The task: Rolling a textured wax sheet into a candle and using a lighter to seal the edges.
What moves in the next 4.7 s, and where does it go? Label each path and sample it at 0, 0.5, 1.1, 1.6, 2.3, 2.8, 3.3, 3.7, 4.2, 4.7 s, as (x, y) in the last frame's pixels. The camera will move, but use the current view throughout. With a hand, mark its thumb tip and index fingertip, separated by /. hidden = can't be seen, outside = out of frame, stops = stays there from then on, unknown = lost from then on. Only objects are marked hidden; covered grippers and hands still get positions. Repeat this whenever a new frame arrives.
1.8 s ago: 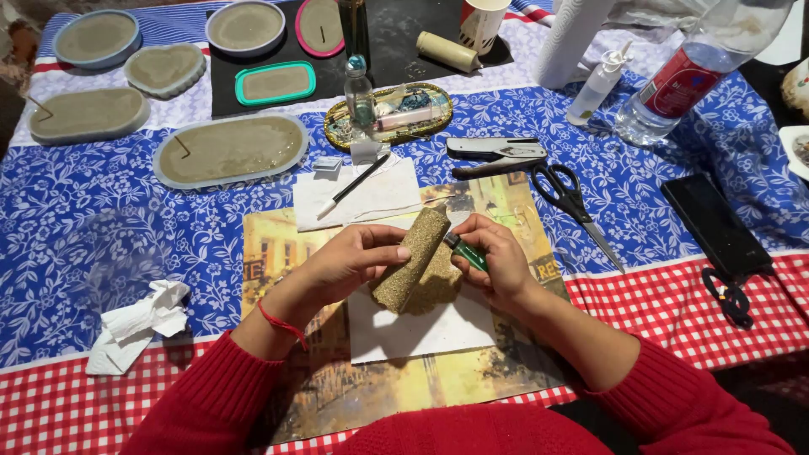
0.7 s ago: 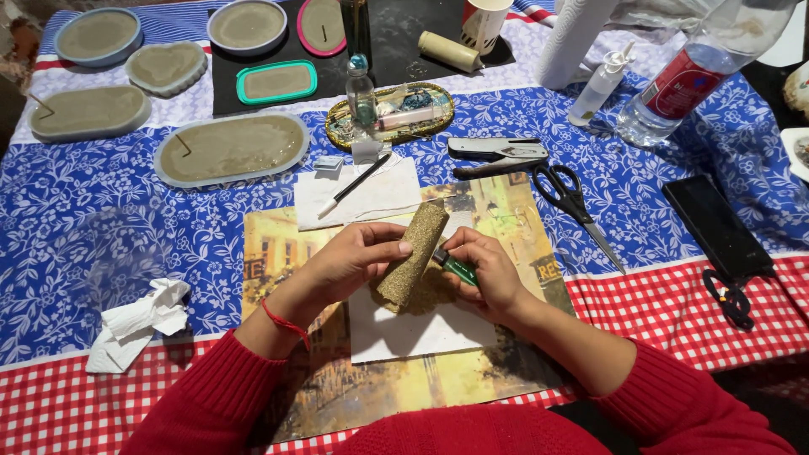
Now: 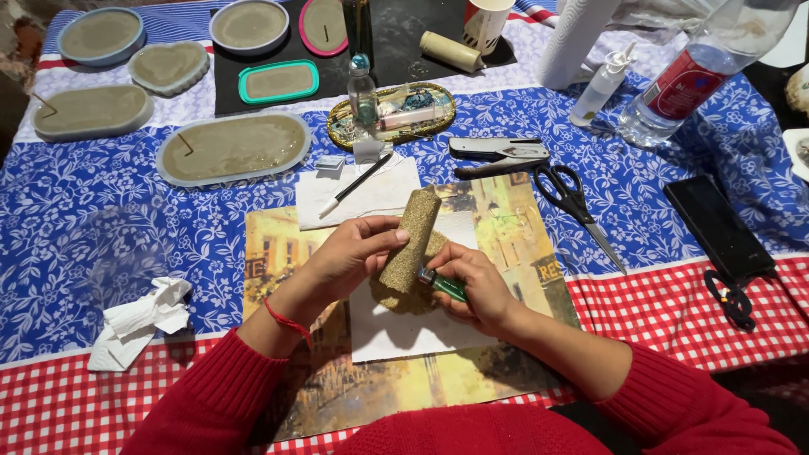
green lighter: (444, 284) (441, 286) (470, 248) (461, 261) (452, 275) (466, 255) (448, 283) (449, 279) (451, 277) (461, 263)
left hand: (401, 233)/(415, 225) (401, 231)/(414, 222) (410, 244)/(426, 238) (407, 241)/(421, 234) (404, 237)/(418, 231) (408, 242)/(423, 235) stops
right hand: (444, 269)/(435, 266) (442, 271)/(434, 269) (473, 234)/(461, 229) (463, 248)/(452, 245) (454, 259)/(444, 258) (468, 242)/(456, 239) (449, 268)/(440, 266) (451, 265)/(441, 263) (451, 263)/(445, 261) (462, 248)/(455, 248)

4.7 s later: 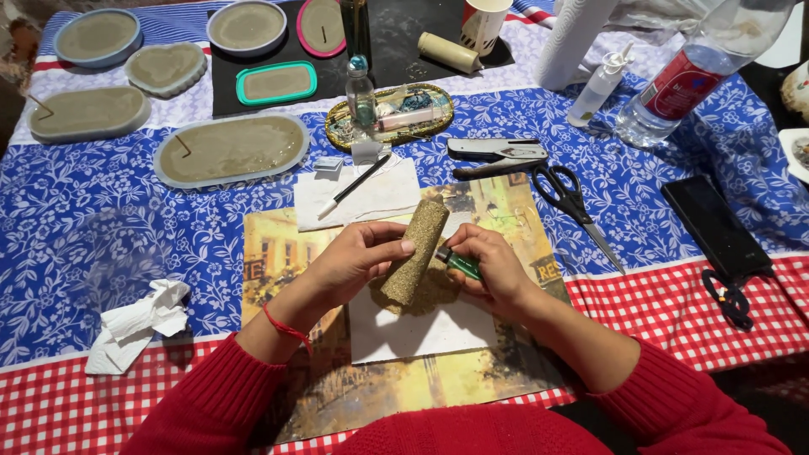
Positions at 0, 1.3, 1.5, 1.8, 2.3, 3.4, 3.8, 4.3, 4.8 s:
green lighter: (460, 263) (465, 254) (468, 250) (471, 248) (454, 272) (440, 293) (445, 284) (450, 274) (468, 250)
left hand: (408, 246)/(421, 236) (410, 247)/(423, 239) (411, 248)/(425, 239) (411, 250)/(424, 241) (405, 242)/(420, 233) (401, 232)/(415, 224) (400, 231)/(415, 223) (403, 235)/(416, 228) (408, 242)/(425, 237)
right hand: (460, 248)/(453, 248) (468, 242)/(457, 238) (472, 239)/(460, 232) (474, 235)/(463, 230) (454, 256)/(444, 256) (440, 279)/(433, 281) (445, 269)/(439, 267) (453, 259)/(443, 259) (472, 237)/(460, 232)

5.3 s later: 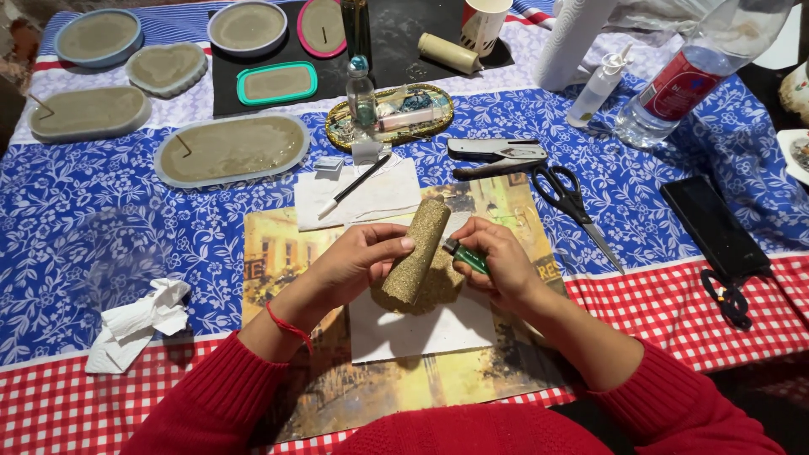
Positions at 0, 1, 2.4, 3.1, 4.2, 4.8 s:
green lighter: (465, 255) (452, 282) (455, 273) (455, 270) (473, 246) (444, 288)
left hand: (408, 241)/(423, 237) (411, 245)/(420, 235) (403, 236)/(410, 222) (412, 249)/(417, 230) (415, 254)/(422, 236) (406, 240)/(414, 227)
right hand: (470, 243)/(458, 240) (452, 266)/(443, 264) (453, 259)/(445, 253) (454, 254)/(450, 253) (474, 233)/(465, 228) (445, 273)/(440, 270)

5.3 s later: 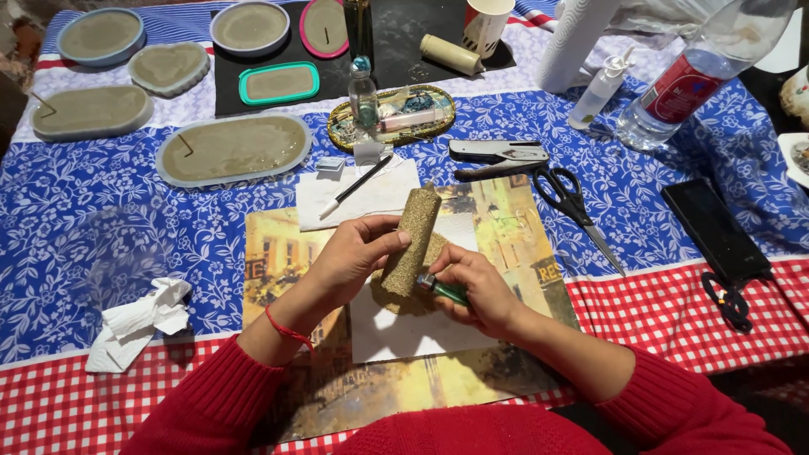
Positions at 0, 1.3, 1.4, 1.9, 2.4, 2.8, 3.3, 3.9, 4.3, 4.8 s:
herb-coated candle: (411, 243) (417, 252) (417, 255) (419, 258) (412, 248) (412, 248) (425, 264) (418, 268) (414, 261) (413, 262)
green lighter: (442, 289) (466, 257) (467, 254) (473, 249) (447, 290) (443, 295) (513, 213) stops
left hand: (404, 237)/(413, 223) (412, 244)/(424, 235) (412, 246)/(425, 238) (414, 250)/(428, 242) (406, 240)/(419, 231) (406, 240)/(415, 229) (424, 279)/(420, 253) (448, 296)/(418, 254) (439, 282)/(407, 242) (437, 286)/(405, 244)
right hand: (443, 276)/(438, 273) (468, 243)/(459, 239) (471, 242)/(461, 235) (475, 236)/(466, 231) (446, 276)/(441, 275) (443, 279)/(437, 279) (529, 188)/(510, 185) stops

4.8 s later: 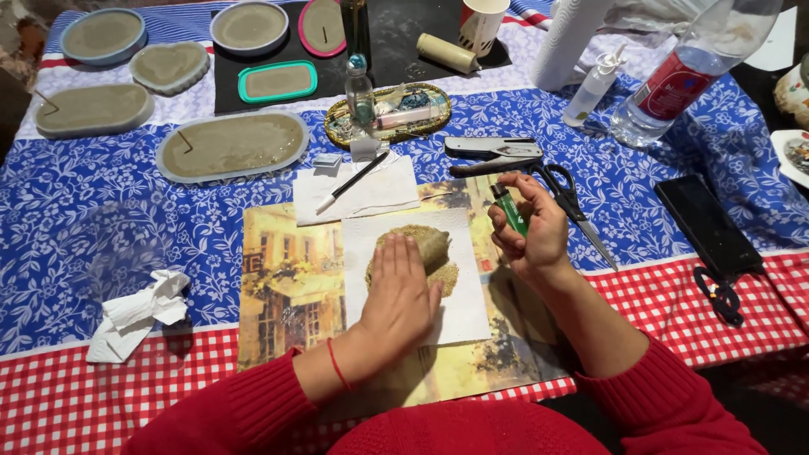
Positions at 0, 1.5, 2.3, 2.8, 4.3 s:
green lighter: (508, 207) (509, 209) (509, 209) (509, 209) (468, 238)
left hand: (438, 279)/(407, 238) (441, 310)/(422, 257) (402, 267)/(407, 250) (414, 263)/(395, 244) (409, 231)/(419, 220)
right hand: (528, 179)/(505, 181) (525, 180)/(505, 180) (525, 181)/(505, 179) (525, 182)/(505, 179) (467, 223)/(451, 217)

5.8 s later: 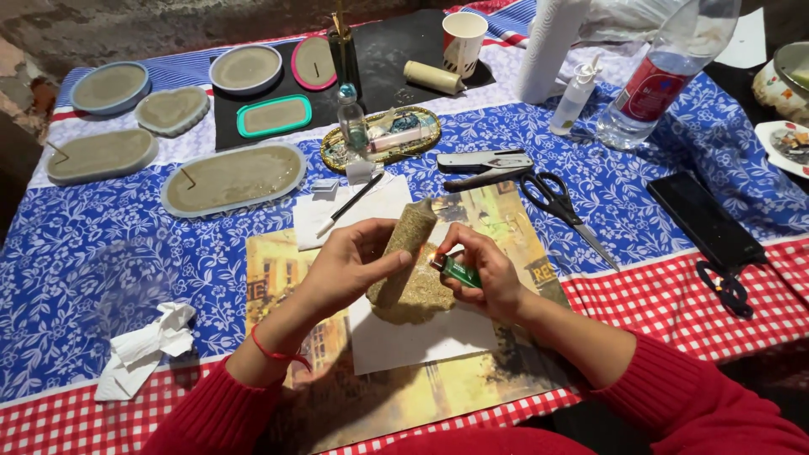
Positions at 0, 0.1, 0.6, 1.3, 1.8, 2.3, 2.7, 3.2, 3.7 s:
green lighter: (456, 270) (456, 268) (459, 264) (463, 258) (457, 271) (450, 275) (444, 285) (440, 292) (439, 292)
right hand: (463, 233)/(448, 251) (464, 235)/(446, 248) (466, 233)/(451, 244) (469, 228)/(452, 239) (465, 233)/(450, 248) (456, 239)/(442, 257) (452, 247)/(422, 246) (446, 256)/(418, 256) (446, 259)/(417, 265)

